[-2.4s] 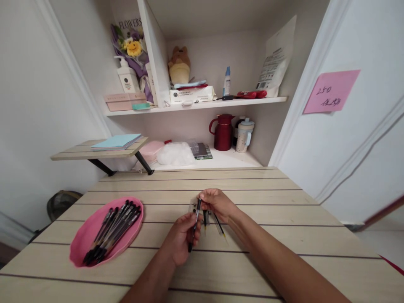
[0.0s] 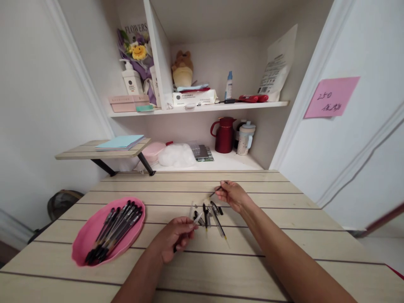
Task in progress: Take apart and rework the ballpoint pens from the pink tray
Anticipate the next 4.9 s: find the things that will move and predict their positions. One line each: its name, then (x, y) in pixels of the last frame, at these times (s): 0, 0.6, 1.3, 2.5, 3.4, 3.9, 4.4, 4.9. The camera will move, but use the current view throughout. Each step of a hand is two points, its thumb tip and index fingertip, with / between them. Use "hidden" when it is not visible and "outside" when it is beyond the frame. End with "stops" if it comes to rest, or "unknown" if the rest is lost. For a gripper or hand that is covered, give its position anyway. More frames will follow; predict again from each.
clear ballpoint pen with black ends: (189, 230) (193, 222) (198, 215) (197, 207) (203, 219) stops
clear ballpoint pen with black ends: hidden hidden hidden hidden hidden hidden (114, 211) (192, 214)
thin ink refill with yellow end: (213, 192) (216, 224) stops
small black pen end plug: hidden hidden hidden (190, 217) (193, 232) (193, 232) (193, 232) hidden
left hand: (194, 226)/(195, 228) (198, 219)/(198, 220) (196, 218)/(196, 229) (192, 217)/(191, 231) (162, 211)/(163, 211) (109, 225)/(110, 229) (117, 215)/(113, 219) (198, 218)/(194, 219)
right hand: (220, 181)/(222, 184) (199, 201)/(204, 210) (204, 191)/(207, 197) (212, 186)/(212, 190) (210, 196)/(214, 205) (212, 195)/(215, 203) (210, 195)/(214, 202) (196, 196)/(197, 201)

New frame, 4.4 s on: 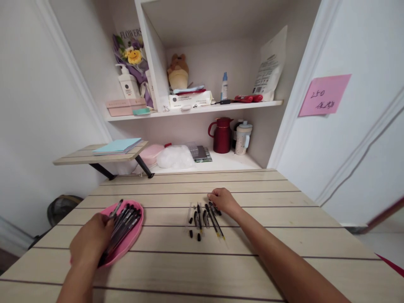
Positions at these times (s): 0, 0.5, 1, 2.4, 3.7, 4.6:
clear ballpoint pen with black ends: (112, 215) (190, 215) (188, 233) (187, 229) (188, 227) (190, 232)
left hand: (116, 218)/(111, 223) (195, 219)/(192, 220) (193, 226)/(197, 224) (190, 221)/(195, 222) (190, 219)/(195, 220) (194, 224)/(197, 228)
right hand: (208, 195)/(212, 203) (193, 197)/(195, 202) (205, 194)/(206, 198) (193, 205)/(192, 209) (190, 205)/(199, 204) (209, 207)/(212, 209)

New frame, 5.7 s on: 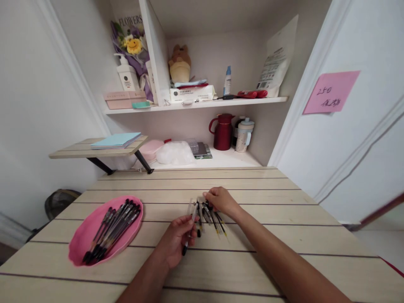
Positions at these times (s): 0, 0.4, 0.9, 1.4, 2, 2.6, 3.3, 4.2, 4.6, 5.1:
clear ballpoint pen with black ends: (190, 227) (195, 213) (198, 211) (198, 209) (197, 201) (209, 212) (210, 218) (210, 218) (210, 218) hidden
clear ballpoint pen with black ends: hidden hidden hidden hidden hidden hidden hidden (178, 212) (182, 243) (186, 232)
small black pen end plug: hidden hidden hidden hidden (189, 217) (189, 229) (184, 232) (184, 232) hidden hidden
clear and black pen cap: hidden hidden hidden hidden hidden hidden hidden (185, 198) (223, 178) hidden
left hand: (197, 222)/(198, 219) (197, 224)/(193, 223) (194, 216)/(200, 230) (199, 220)/(199, 231) (196, 223)/(189, 216) (195, 231)/(192, 232) (149, 208)/(152, 207) (181, 216)/(179, 210) (192, 228)/(190, 231) (192, 224)/(188, 226)
right hand: (203, 197)/(208, 205) (202, 192)/(206, 197) (204, 187)/(206, 193) (199, 194)/(202, 198) (202, 190)/(201, 192) (204, 197)/(207, 198) (211, 193)/(210, 197) (193, 196)/(192, 204) (219, 175)/(220, 181) (201, 203)/(208, 207)

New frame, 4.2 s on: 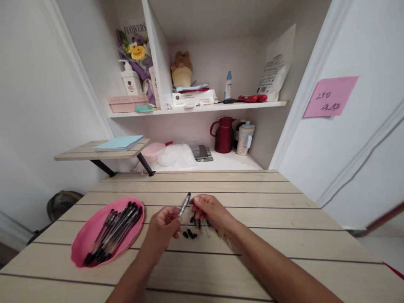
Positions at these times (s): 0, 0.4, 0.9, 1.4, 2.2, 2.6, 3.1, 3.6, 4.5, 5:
clear ballpoint pen with black ends: (179, 215) (184, 246) (187, 235) (190, 235) (189, 231) (192, 228) (191, 232) (189, 236) (195, 236) (189, 229)
clear and black pen cap: (186, 200) (224, 181) hidden hidden hidden hidden hidden hidden hidden hidden
black pen grip sleeve: hidden hidden hidden hidden hidden hidden hidden (195, 215) (218, 191) (228, 195)
left hand: (183, 218)/(180, 213) (193, 231)/(191, 233) (193, 226)/(190, 229) (194, 223)/(195, 229) (192, 220)/(196, 227) (192, 223)/(199, 230) (191, 222)/(198, 230) (193, 226)/(197, 230) (197, 230)/(202, 240) (193, 227)/(197, 225)
right hand: (195, 199)/(193, 207) (220, 178)/(221, 184) (202, 206)/(210, 210) (195, 205)/(197, 208) (195, 202)/(196, 208) (202, 192)/(202, 194) (199, 196)/(205, 196) (215, 206)/(215, 205) (213, 190)/(215, 191) (222, 212)/(220, 213)

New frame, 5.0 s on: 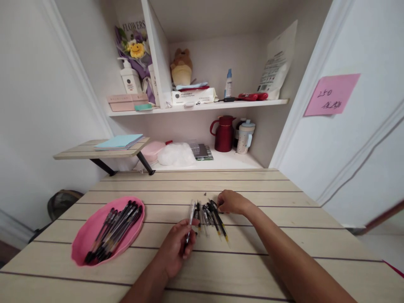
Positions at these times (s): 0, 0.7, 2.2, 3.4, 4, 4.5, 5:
clear ballpoint pen with black ends: (189, 227) (193, 224) (194, 223) (200, 217) (199, 220) (201, 215) (216, 216)
black pen grip sleeve: (228, 193) (241, 198) (223, 216) hidden hidden hidden hidden
left hand: (193, 226)/(198, 223) (194, 225)/(200, 227) (196, 226)/(200, 228) (198, 228)/(196, 236) (198, 229)/(195, 234) (199, 231)/(194, 238) (196, 234)/(199, 231)
right hand: (222, 211)/(220, 212) (210, 199)/(204, 187) (226, 218)/(224, 216) (208, 195)/(211, 200) (205, 202)/(207, 205) (206, 202)/(207, 205) (213, 203)/(216, 206)

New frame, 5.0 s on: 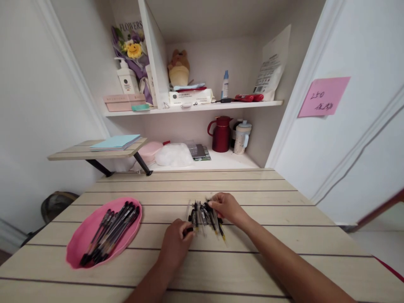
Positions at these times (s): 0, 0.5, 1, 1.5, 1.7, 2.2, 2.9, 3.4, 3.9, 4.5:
clear ballpoint pen with black ends: hidden hidden hidden hidden (136, 211) (193, 231) (186, 244) (187, 246) stops
clear and black pen cap: hidden hidden hidden hidden (146, 197) (203, 210) (210, 213) (207, 238) stops
left hand: (194, 234)/(196, 231) (188, 228)/(190, 219) (115, 218)/(114, 216) unknown
right hand: (210, 203)/(213, 206) (216, 202)/(215, 208) (194, 248)/(195, 240) (201, 227)/(196, 226) (204, 215)/(200, 218) (203, 202)/(204, 210) (210, 221)/(212, 213) (205, 218)/(208, 221) (199, 212)/(200, 216) (200, 212)/(200, 217)

